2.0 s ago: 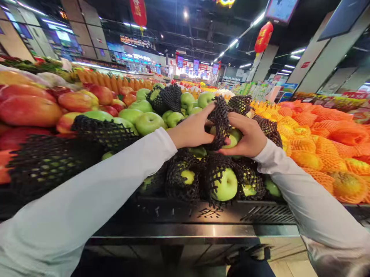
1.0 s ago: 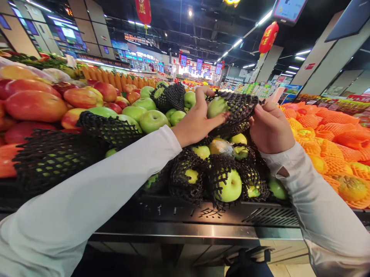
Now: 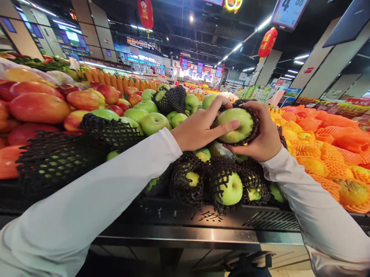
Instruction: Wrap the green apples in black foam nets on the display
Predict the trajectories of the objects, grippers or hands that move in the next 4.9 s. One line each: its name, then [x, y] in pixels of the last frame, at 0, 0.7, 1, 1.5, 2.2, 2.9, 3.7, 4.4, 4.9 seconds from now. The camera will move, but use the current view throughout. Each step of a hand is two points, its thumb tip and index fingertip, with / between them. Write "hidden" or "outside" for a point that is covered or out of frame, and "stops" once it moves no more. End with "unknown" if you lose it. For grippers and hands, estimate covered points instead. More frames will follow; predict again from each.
green apple: [235, 125] [235, 130] [237, 126] [244, 124] [231, 151] [228, 153] stops
black foam net: [250, 123] [242, 134] [241, 140] [233, 126] [229, 154] stops
apple in plastic wrap and black net: [219, 150] [219, 150] [219, 150] [219, 150] [215, 128] [211, 129] [208, 125] [236, 125] [241, 127]
left hand: [238, 125]/[235, 110] [222, 125]/[231, 122] [220, 116]/[216, 119] [232, 137]/[245, 112] [215, 137]/[224, 123] [211, 142]/[197, 123] [209, 140]/[198, 113] [223, 137]/[253, 94] [208, 144]/[203, 139]
right hand: [225, 147]/[240, 108] [226, 147]/[234, 125] [227, 146]/[237, 115] [235, 137]/[238, 115] [234, 167]/[221, 142] [233, 124]/[234, 118] [230, 127]/[232, 117] [224, 143]/[236, 112] unknown

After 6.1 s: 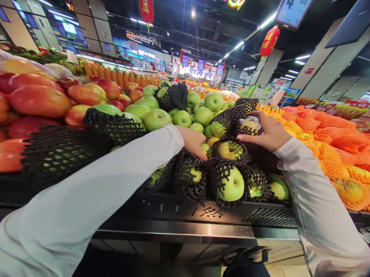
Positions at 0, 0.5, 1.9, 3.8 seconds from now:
green apple: [205, 150] [209, 139] [234, 129] hidden
black foam net: [179, 95] [179, 95] [179, 94] [254, 129]
left hand: [207, 161]/[201, 149] [207, 154]/[213, 131] [195, 117]/[181, 105] [251, 111]/[245, 112]
right hand: [236, 138]/[248, 115] [236, 136]/[237, 115] [224, 145]/[231, 118] unknown

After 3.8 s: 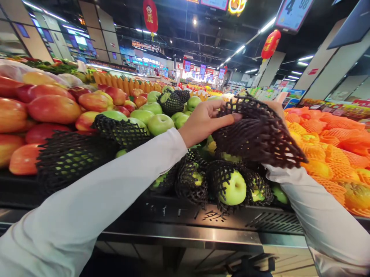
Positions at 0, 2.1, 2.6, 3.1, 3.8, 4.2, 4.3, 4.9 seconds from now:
green apple: hidden [250, 110] [247, 110] [249, 118] [252, 127] [260, 127] [259, 127] [241, 124]
black foam net: [254, 132] [256, 119] [255, 122] [255, 126] [248, 124] [255, 123] [257, 123] [248, 123]
left hand: [251, 115]/[246, 116] [243, 106]/[237, 101] [243, 106]/[242, 107] [247, 125]/[238, 106] [236, 100]/[222, 104] [232, 118]/[223, 124] [233, 123]/[234, 114] [239, 143]/[258, 103]

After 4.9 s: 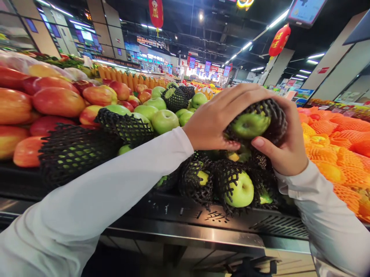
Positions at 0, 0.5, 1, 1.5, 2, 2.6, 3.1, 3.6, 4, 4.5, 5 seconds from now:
green apple: [252, 122] [222, 115] [217, 137] [210, 142] stops
black foam net: [260, 121] [224, 116] [220, 135] [210, 142] stops
black foam net: [188, 92] [188, 92] [188, 92] [188, 92] [188, 92] [188, 92] [188, 92] [188, 92] [191, 91] [187, 94] [210, 83]
left hand: [248, 143]/[272, 99] [222, 131]/[225, 103] [218, 153]/[212, 133] [227, 119]/[214, 118] [191, 141]/[189, 132] [193, 145]/[192, 129] [193, 144]/[195, 120] [192, 143]/[192, 125] [196, 99]/[191, 90] [193, 99]/[189, 94] [221, 82]/[218, 68]
right hand: [250, 144]/[266, 96] [261, 123]/[289, 86] [262, 121]/[281, 93] [248, 128]/[251, 117] [251, 125]/[252, 121] [250, 128]/[250, 124] [216, 99]/[220, 105] [200, 138]/[201, 133] [199, 143]/[198, 134] [198, 147]/[197, 135] [204, 115]/[245, 75]

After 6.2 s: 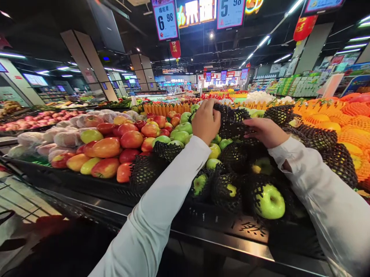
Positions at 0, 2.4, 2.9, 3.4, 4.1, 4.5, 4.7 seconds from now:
black foam net: [232, 122] [257, 108] [251, 117] [250, 120] [250, 125] [258, 118] [253, 117]
green apple: hidden [236, 120] [240, 126] [247, 129] [231, 123] [237, 120] [238, 122]
left hand: [212, 111]/[221, 105] [251, 128]/[236, 104] [257, 126]/[245, 114] [252, 114]/[253, 119] [243, 111]/[233, 115] [251, 129]/[236, 110] [253, 130]/[240, 110]
right hand: [239, 120]/[243, 128] [245, 128]/[256, 103] [244, 134]/[243, 117] unknown

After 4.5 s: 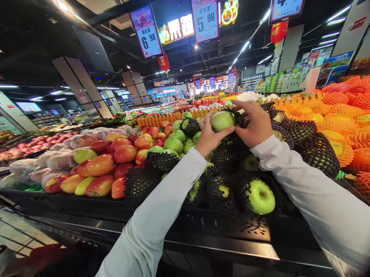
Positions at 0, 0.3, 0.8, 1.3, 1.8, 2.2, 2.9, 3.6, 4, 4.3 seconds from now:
black foam net: [239, 119] [235, 118] [225, 107] [221, 112] [233, 113] [237, 108] [233, 103] [220, 104] [217, 106] [219, 109]
green apple: [222, 122] [222, 125] [216, 121] [214, 118] [227, 122] [229, 115] [231, 115] [220, 118] [214, 119] [214, 121]
left hand: [235, 129]/[220, 114] [236, 130]/[224, 113] [220, 110]/[213, 113] [214, 107]/[210, 112] [217, 109]/[214, 115] [216, 109]/[216, 114] [239, 126]/[221, 108] [235, 126]/[217, 105] [229, 121]/[210, 107] [230, 122]/[208, 110]
right hand: [239, 126]/[228, 103] [240, 126]/[229, 101] [233, 125]/[239, 125] [221, 134]/[226, 130] [217, 136]/[229, 112] [215, 131]/[232, 105] [221, 127]/[234, 103] [234, 113]/[232, 111] [232, 116]/[232, 117] [231, 115]/[229, 115]

